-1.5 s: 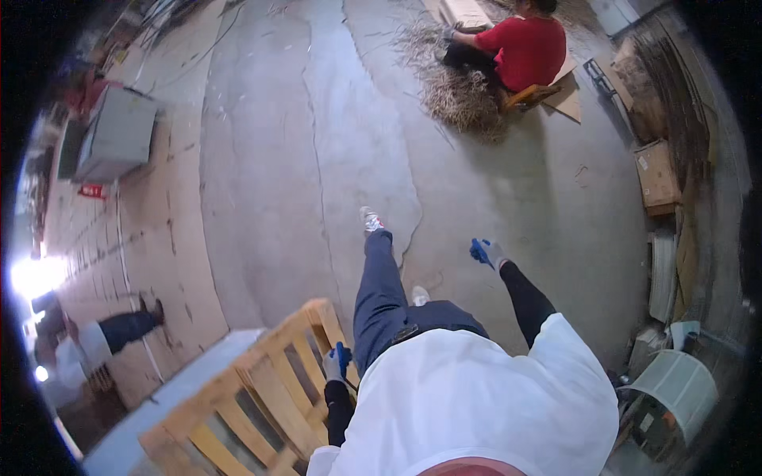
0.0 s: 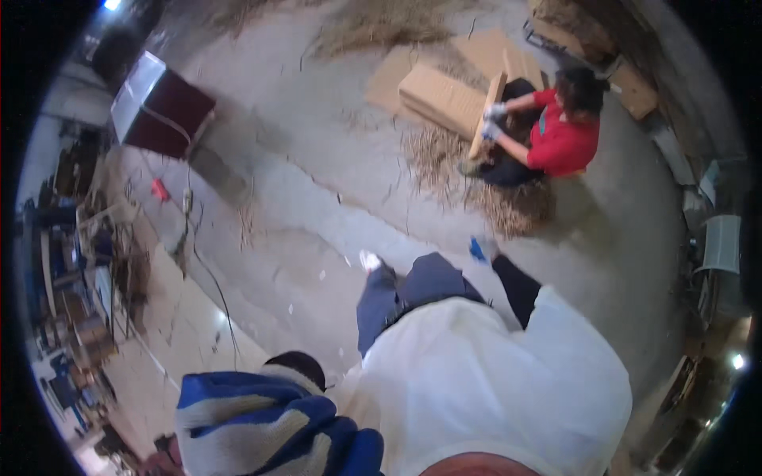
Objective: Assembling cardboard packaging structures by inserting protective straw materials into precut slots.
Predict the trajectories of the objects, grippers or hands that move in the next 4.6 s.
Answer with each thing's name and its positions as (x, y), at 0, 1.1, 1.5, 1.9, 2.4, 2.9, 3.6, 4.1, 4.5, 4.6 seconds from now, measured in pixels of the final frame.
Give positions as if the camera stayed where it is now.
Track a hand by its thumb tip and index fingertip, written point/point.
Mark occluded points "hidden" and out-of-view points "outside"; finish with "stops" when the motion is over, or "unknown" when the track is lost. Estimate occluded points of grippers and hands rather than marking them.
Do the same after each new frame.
narrow slotted cardboard stack: (445, 93) (445, 93) (445, 93) (445, 93) (445, 93) (445, 93) (445, 93) (413, 109) stops
wide slotted cardboard stack: (437, 105) (437, 105) (437, 105) (437, 105) (437, 105) (437, 105) (437, 105) (423, 107) stops
left hand: (434, 404)/(406, 392) (193, 37)/(202, 29) (225, 34)/(231, 37) outside outside outside (395, 76)/(399, 76) (404, 94)/(409, 95) stops
right hand: (467, 244)/(470, 247) (317, 85)/(314, 90) (284, 170)/(282, 180) (320, 101)/(314, 101) (332, 76)/(326, 81) (322, 68)/(317, 76) (384, 102)/(378, 119) (390, 108)/(393, 113) (389, 106)/(391, 113) (393, 100)/(394, 106)

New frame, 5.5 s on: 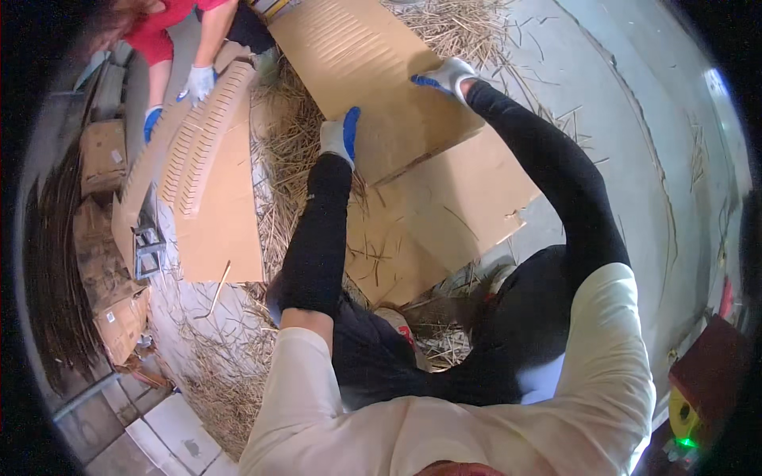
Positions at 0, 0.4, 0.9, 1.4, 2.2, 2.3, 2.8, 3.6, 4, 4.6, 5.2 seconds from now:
narrow slotted cardboard stack: (391, 77) (386, 73) (499, 125) (594, 56) hidden hidden hidden hidden hidden hidden (726, 279)
wide slotted cardboard stack: (351, 95) (342, 94) (405, 124) (449, 44) (455, 156) (456, 146) (456, 97) (516, 56) (501, 23) (517, 48) (537, 97)
left hand: (354, 107)/(353, 112) (336, 99)/(345, 94) (418, 214)/(408, 193) (438, 197)/(421, 158) (475, 251)/(447, 141) (470, 250)/(445, 147) (462, 175)/(396, 94) (519, 92)/(498, 12) outside (470, 102)/(477, 84) (530, 80)/(532, 64)
right hand: (412, 77)/(428, 71) (412, 52)/(425, 64) (558, 141)/(528, 142) (606, 97)/(616, 81) (637, 251)/(665, 178) (646, 251)/(668, 174) (629, 209)/(657, 169) (668, 221)/(691, 185) (674, 202)/(701, 171) (709, 255)/(708, 207) (727, 218)/(734, 181)

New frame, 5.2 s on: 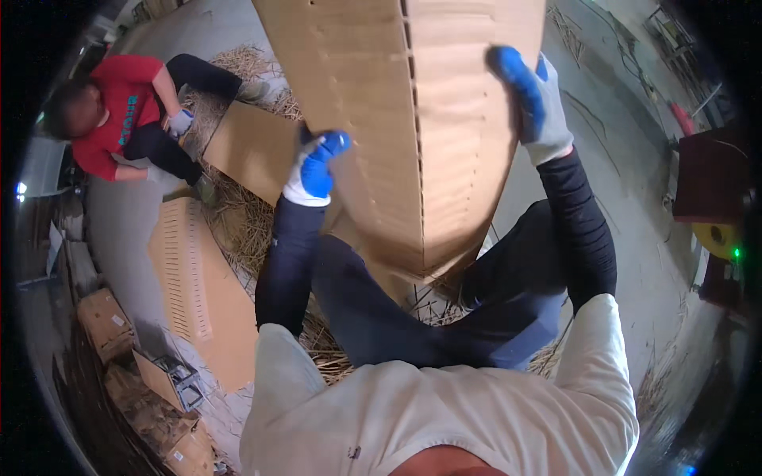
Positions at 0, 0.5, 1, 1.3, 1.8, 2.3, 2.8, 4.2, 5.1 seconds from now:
narrow slotted cardboard stack: (462, 119) (438, 125) (431, 130) (430, 143) (431, 145) (443, 116) (430, 118) (426, 134) (443, 189)
wide slotted cardboard stack: (363, 119) (335, 131) (338, 138) (338, 148) (335, 145) (360, 110) (315, 127) (344, 161) (369, 204)
left hand: (333, 125)/(336, 111) (251, 53)/(259, 40) (312, 139)/(314, 129) (312, 154)/(344, 136) (314, 137)/(314, 126) (376, 134)/(357, 127) (322, 161)/(318, 143) (340, 179)/(305, 98) (365, 253)/(339, 173)
right hand: (505, 72)/(492, 45) (473, 100)/(461, 90) (477, 93)/(460, 91) (473, 108)/(429, 91) (456, 116)/(452, 90) (446, 98)/(468, 76) (450, 113)/(455, 76) (461, 132)/(451, 48) (472, 217)/(446, 125)

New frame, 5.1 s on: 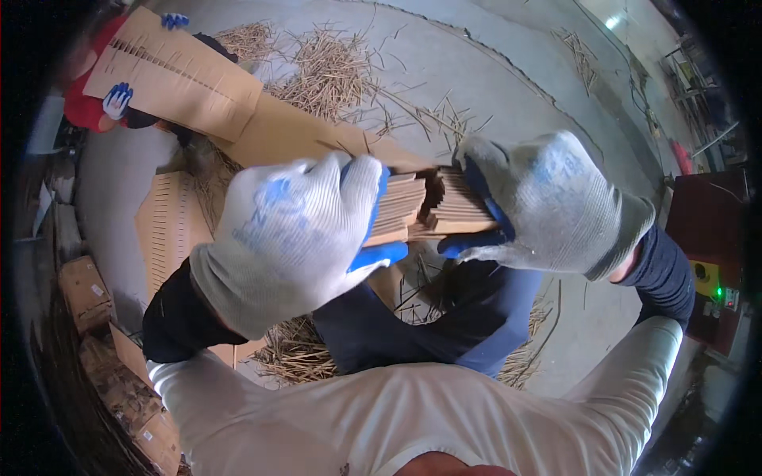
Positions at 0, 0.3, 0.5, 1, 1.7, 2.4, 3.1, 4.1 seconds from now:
narrow slotted cardboard stack: (464, 205) (487, 215) (463, 171) (478, 127) (480, 101) (491, 137) (425, 164) (476, 176)
wide slotted cardboard stack: (393, 208) (360, 222) (352, 183) (331, 164) (315, 125) (300, 134) (354, 195) (365, 202)
left hand: (380, 254)/(369, 174) (367, 251)/(340, 171) (357, 210)/(334, 121) (347, 121)/(316, 54) (227, 154)/(205, 112) (353, 210)/(354, 192) (337, 168)/(331, 154) (341, 222)/(340, 195)
right hand: (485, 233)/(475, 145) (485, 245)/(505, 173) (474, 200)/(468, 95) (540, 211)/(508, 111) (470, 176)/(477, 137) (443, 214)/(448, 190) (449, 119)/(441, 98) (464, 225)/(460, 203)

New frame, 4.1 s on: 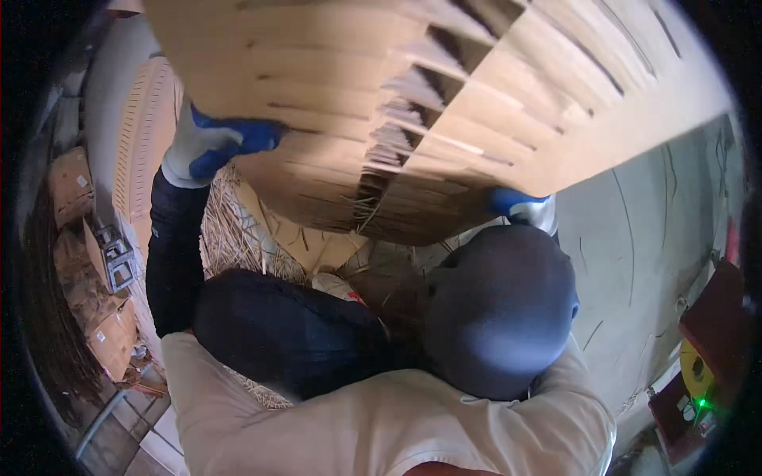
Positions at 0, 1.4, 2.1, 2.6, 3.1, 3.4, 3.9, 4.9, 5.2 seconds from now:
narrow slotted cardboard stack: (536, 113) (542, 124) (512, 104) (547, 110) (604, 152) (598, 72) (605, 78) (589, 99) (584, 107)
wide slotted cardboard stack: (310, 101) (365, 118) (340, 97) (345, 103) (242, 123) (338, 40) (390, 15) (287, 84) (315, 81)
left hand: (247, 129)/(265, 83) (299, 143)/(309, 86) (328, 105)/(332, 77) (327, 139)/(328, 95) (194, 189)/(199, 157) (247, 137)/(246, 85) (284, 156)/(288, 108) (196, 192)/(193, 141) (212, 201)/(211, 153)
right hand: (484, 192)/(490, 153) (579, 137)/(569, 104) (514, 153)/(505, 125) (500, 167)/(494, 138) (588, 230)/(589, 193) (549, 184)/(542, 160) (548, 211)/(552, 185) (579, 245)/(588, 219) (569, 255)/(575, 228)

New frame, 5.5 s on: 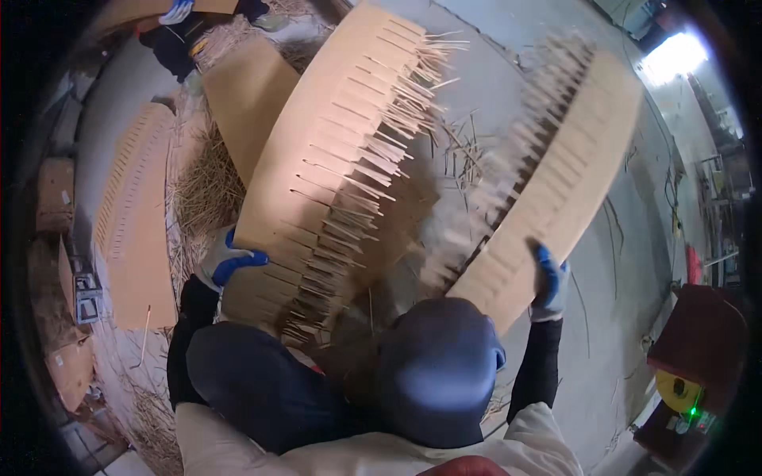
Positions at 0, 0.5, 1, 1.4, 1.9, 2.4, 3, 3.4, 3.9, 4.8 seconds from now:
narrow slotted cardboard stack: (560, 190) (555, 184) (557, 199) (602, 166) (578, 217) (579, 230) (578, 265) (573, 300) (609, 311) (625, 310)
wide slotted cardboard stack: (327, 167) (352, 229) (360, 206) (364, 175) stops
bunch of thin cardboard strips: hidden hidden hidden hidden hidden hidden (520, 113) (564, 90) (597, 119) (582, 163)
left hand: (260, 256)/(266, 227) (300, 272)/(306, 251) (289, 254)/(282, 237) (423, 134)/(428, 90) (486, 233)/(492, 234) (472, 259)/(467, 253) (567, 152)/(545, 77) (612, 120)/(571, 133) (618, 139)/(607, 128) (571, 120)/(596, 143)
right hand: (541, 253)/(542, 241) (563, 218)/(555, 205) (564, 225)/(557, 213) (551, 238)/(563, 221) (465, 272)/(481, 258) (645, 261)/(714, 227) (623, 288)/(679, 251) (600, 323)/(668, 297) (665, 328)/(694, 321) (676, 331)/(695, 328)

